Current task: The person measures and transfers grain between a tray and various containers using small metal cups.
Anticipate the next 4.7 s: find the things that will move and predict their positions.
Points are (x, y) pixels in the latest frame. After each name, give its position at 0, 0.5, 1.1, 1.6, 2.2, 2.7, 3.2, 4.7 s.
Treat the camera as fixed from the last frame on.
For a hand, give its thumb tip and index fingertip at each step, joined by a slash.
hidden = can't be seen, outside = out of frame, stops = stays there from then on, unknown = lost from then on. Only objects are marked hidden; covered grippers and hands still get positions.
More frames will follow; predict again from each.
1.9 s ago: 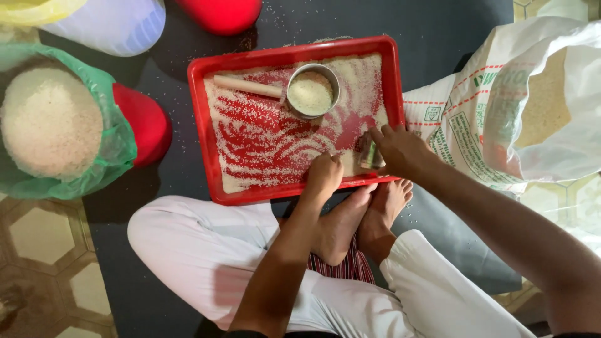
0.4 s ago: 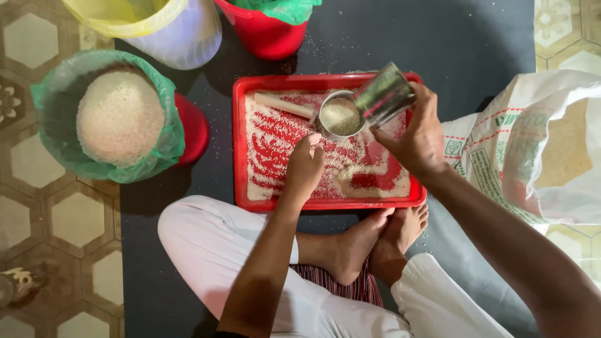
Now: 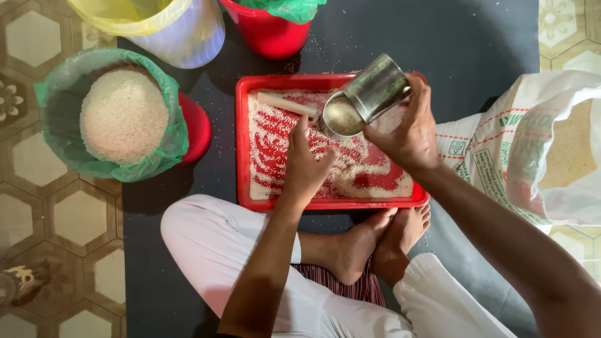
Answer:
small steel cup: (377, 88) (301, 145) (348, 130) stops
large steel mug: (342, 116) (342, 116) (387, 136) (398, 129) (404, 100) (411, 89) (414, 83) (420, 76)
cream leveling tube: (286, 104) (286, 104) (286, 104) (286, 117) (283, 163) stops
left hand: (331, 147)/(306, 114) (314, 155)/(284, 117) (337, 136)/(314, 110) (290, 124)/(293, 114) (291, 176)/(293, 159) (294, 176)/(296, 161) (295, 175)/(296, 161) (290, 180)/(295, 162)
right hand: (363, 122)/(405, 74) (351, 108)/(384, 87) (398, 148)/(399, 143) (405, 146)/(421, 122) (397, 130)/(446, 87) (401, 123)/(456, 72) (403, 120)/(465, 66) (411, 125)/(476, 59)

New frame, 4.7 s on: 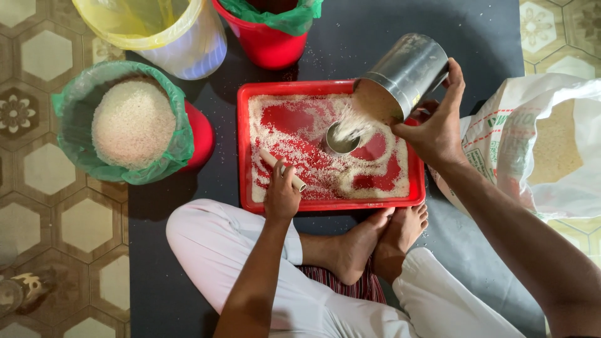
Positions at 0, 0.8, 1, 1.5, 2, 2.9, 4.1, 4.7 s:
large steel mug: (401, 80) (405, 77) (405, 76) (407, 75) (408, 74) stops
right hand: (398, 126)/(449, 63) (400, 126)/(454, 61) (399, 125)/(456, 60) (399, 125)/(458, 59) (401, 124)/(457, 58) (398, 124)/(461, 55) stops

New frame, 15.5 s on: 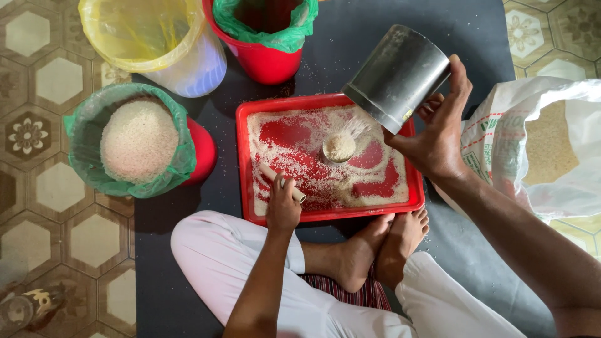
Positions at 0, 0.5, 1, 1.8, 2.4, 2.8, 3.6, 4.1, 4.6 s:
large steel mug: (397, 78) (393, 81) (393, 82) (384, 95) (388, 114) (388, 136) stops
cream leveling tube: (283, 183) (283, 184) (282, 182) (280, 182) (282, 180) (284, 185) (343, 159) (331, 154) (322, 136)
left hand: (292, 200)/(292, 182) (293, 200)/(292, 182) (292, 199)/(292, 180) (288, 198)/(291, 182) (292, 195)/(291, 182) (294, 197)/(293, 181) (337, 173)/(345, 150) (327, 170)/(336, 145) (324, 153)/(323, 131)
right hand: (386, 128)/(452, 62) (384, 131)/(447, 65) (381, 131)/(444, 66) (380, 134)/(439, 74) (397, 119)/(402, 120) (398, 137)/(397, 145) (404, 141)/(405, 150) stops

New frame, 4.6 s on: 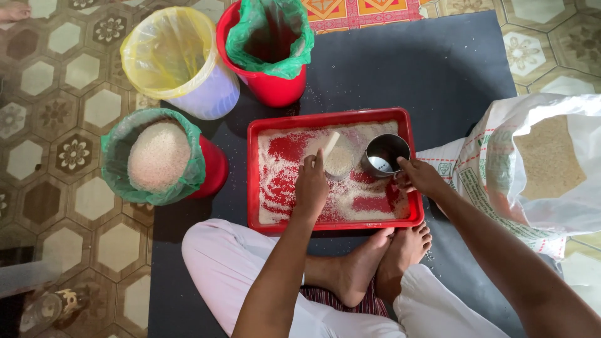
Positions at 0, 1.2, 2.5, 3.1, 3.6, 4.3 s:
small steel cup: (338, 161) (338, 161) (256, 140) (172, 132) (163, 130) (156, 129)
cream leveling tube: (322, 155) (317, 165) (311, 176) stops
left hand: (321, 170)/(321, 150) (316, 184)/(316, 161) (270, 139)/(235, 131) (160, 110)/(147, 133) (140, 123)/(158, 126) (127, 121)/(150, 125)

